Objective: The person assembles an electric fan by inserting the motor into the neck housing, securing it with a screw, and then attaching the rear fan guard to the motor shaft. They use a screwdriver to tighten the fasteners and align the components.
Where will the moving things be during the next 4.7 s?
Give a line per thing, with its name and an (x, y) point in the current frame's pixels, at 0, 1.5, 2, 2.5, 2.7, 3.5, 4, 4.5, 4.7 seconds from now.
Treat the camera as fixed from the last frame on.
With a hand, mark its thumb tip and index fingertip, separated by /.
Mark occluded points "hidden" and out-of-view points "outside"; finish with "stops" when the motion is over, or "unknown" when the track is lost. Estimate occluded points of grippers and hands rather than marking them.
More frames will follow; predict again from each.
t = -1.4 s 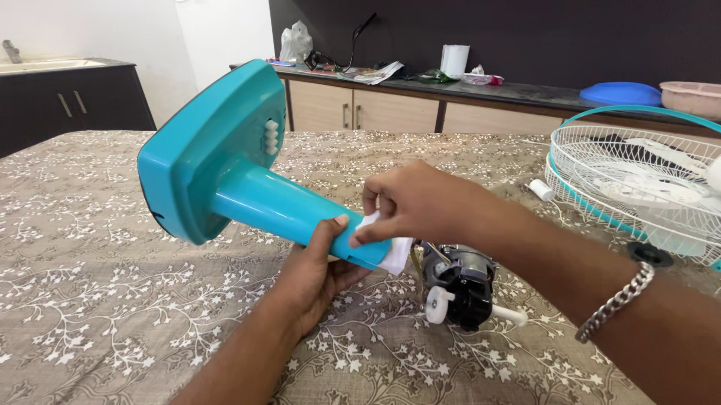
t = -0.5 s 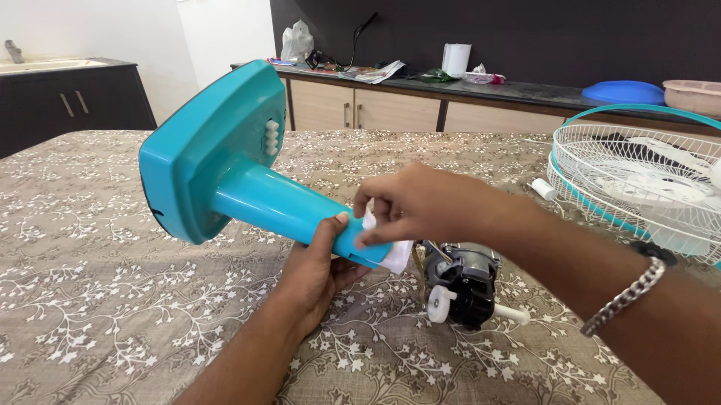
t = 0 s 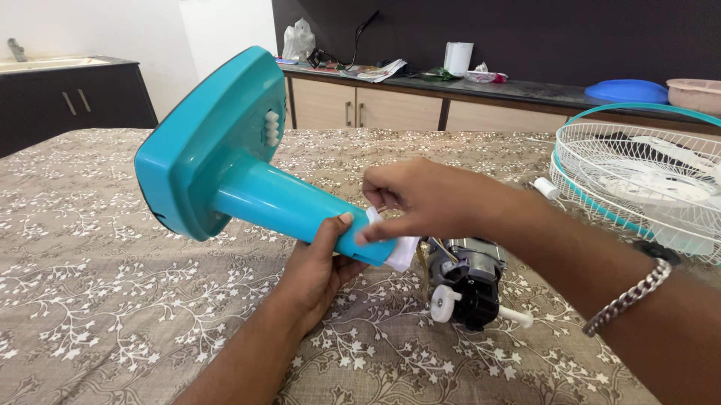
green screwdriver: hidden hidden (548, 252) (554, 131) (495, 122) (398, 185) (391, 189) (396, 189) (397, 191)
right hand: (366, 244)/(387, 208) (383, 180)/(393, 202) (542, 271)/(569, 269) (582, 121)/(570, 134) (528, 93)/(520, 96) (403, 175)/(407, 157) (394, 192)/(384, 144) (400, 188)/(390, 141) (403, 184)/(388, 146)

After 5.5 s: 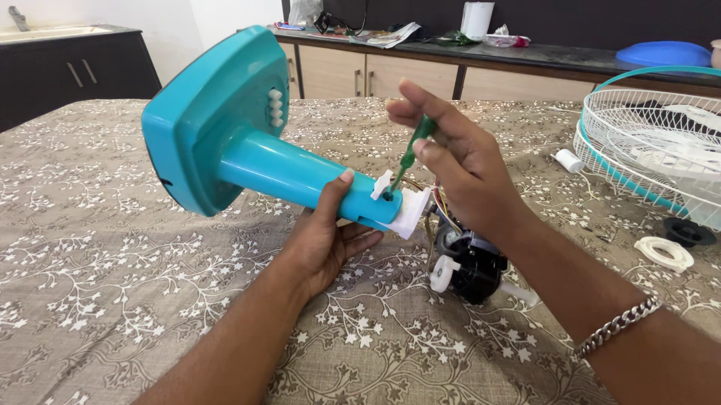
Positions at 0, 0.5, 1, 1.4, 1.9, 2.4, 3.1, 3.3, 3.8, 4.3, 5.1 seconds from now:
left hand: (346, 174)/(360, 189) (363, 189)/(356, 190) (363, 191)/(362, 193) (361, 191)/(362, 193) (361, 191)/(362, 194) (362, 190)/(363, 192) (362, 189)/(361, 191) stops
right hand: (417, 149)/(411, 94) (420, 147)/(413, 100) (418, 153)/(409, 112) (411, 144)/(397, 102) (402, 162)/(405, 109) (404, 158)/(396, 96) (402, 151)/(398, 95) (411, 156)/(404, 100) (406, 151)/(410, 125) (404, 139)/(398, 87) (400, 145)/(402, 124)

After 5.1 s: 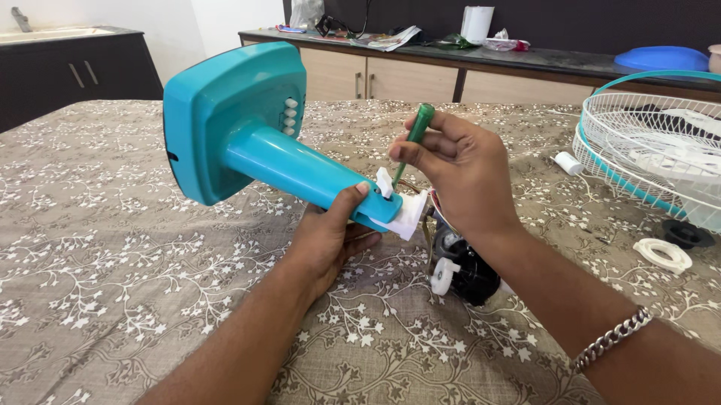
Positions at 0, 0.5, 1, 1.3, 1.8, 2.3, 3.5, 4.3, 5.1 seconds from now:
green screwdriver: (411, 144) (402, 148) (407, 150) (406, 148) (408, 150) (403, 149) (400, 146) (485, 84) (533, 212)
right hand: (402, 148)/(404, 127) (414, 139)/(400, 105) (407, 145)/(402, 123) (404, 141)/(409, 119) (420, 155)/(411, 111) (401, 145)/(400, 121) (396, 142)/(395, 121) (479, 68)/(482, 57) (510, 206)/(523, 210)

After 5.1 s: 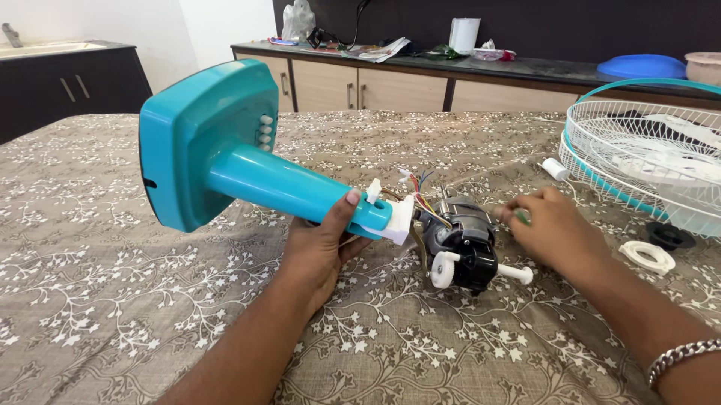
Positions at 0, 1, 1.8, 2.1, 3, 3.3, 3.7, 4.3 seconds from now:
teal fan stand with base: (234, 166) (231, 152) (182, 167) (188, 183) (207, 176) (206, 178) (199, 176) (162, 204)
metal and black fan motor: (460, 244) (468, 234) (443, 198) (437, 202) (426, 207) (425, 207) (422, 202) (423, 190)
green screwdriver: (522, 217) hidden hidden (536, 235) stops
white wing knob: (373, 191) (361, 200) (347, 214) (340, 217) hidden hidden hidden hidden
left hand: (353, 195)/(341, 194) (330, 189)/(331, 183) (309, 189)/(299, 177) (302, 184)/(301, 178) (395, 215)/(361, 168) (380, 239)/(383, 232) (380, 239)/(364, 190) (365, 222)/(369, 181)
right hand: (500, 213)/(512, 216) (474, 154)/(456, 161) (466, 140)/(452, 141) (450, 159)/(437, 159) (437, 152)/(425, 151) (438, 155)/(425, 157) (441, 160)/(429, 162) (444, 182)/(438, 184)

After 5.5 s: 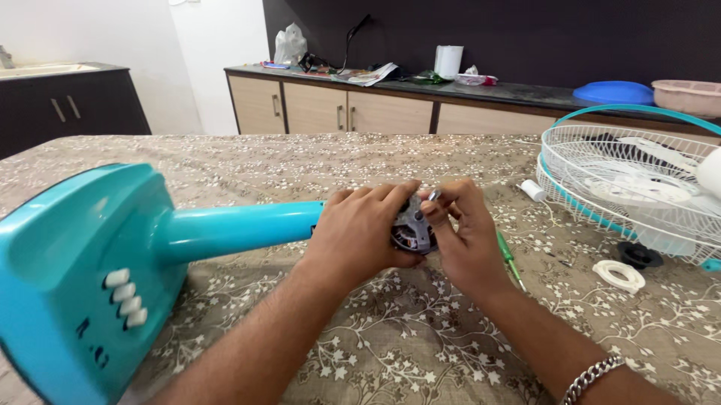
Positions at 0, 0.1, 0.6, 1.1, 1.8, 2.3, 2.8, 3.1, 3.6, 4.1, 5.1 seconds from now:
teal fan stand with base: (144, 247) (149, 246) (162, 240) (165, 237) (164, 242) (160, 243) (156, 247) (153, 245) (153, 245) (161, 242) (155, 245)
round white slotted motor cover: (627, 190) (627, 190) (627, 190) (645, 195) (582, 117) (421, 219) (420, 221) (430, 225) (427, 221) (425, 231) (422, 227)
left hand: (414, 267)/(413, 182) (415, 268)/(415, 185) (428, 269)/(421, 185) (428, 263)/(418, 183) (428, 275)/(427, 195) (413, 256)/(394, 221) (399, 268)/(397, 210) (368, 271)/(368, 158) (429, 285)/(410, 183) (435, 290)/(409, 207) (420, 225)/(413, 215)
right hand: (425, 205)/(432, 201) (427, 209)/(429, 205) (616, 142)/(630, 132) (650, 205)/(633, 193) (614, 82)/(581, 101) (464, 196)/(454, 167) (431, 211)/(424, 200) (439, 208)/(431, 191) (433, 211)/(426, 194) (430, 210)/(425, 186) (463, 186)/(450, 165)

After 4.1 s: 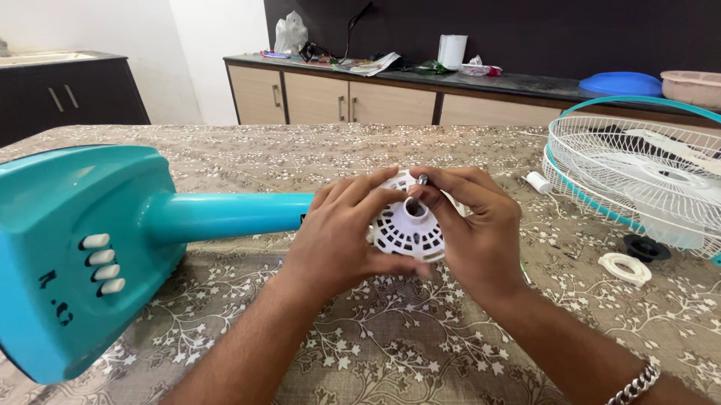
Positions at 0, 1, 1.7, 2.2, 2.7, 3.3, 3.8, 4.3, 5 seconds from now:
left hand: (426, 277)/(400, 191) (411, 211)/(404, 200) (412, 213)/(405, 203) (412, 213)/(405, 202) (413, 213)/(406, 203) stops
right hand: (420, 194)/(415, 169) (454, 169)/(442, 148) (435, 200)/(434, 177) (437, 199)/(440, 181) (451, 195)/(437, 175) (465, 194)/(448, 182) (541, 216)/(545, 213) (544, 247)/(542, 240) (504, 150)/(491, 149)

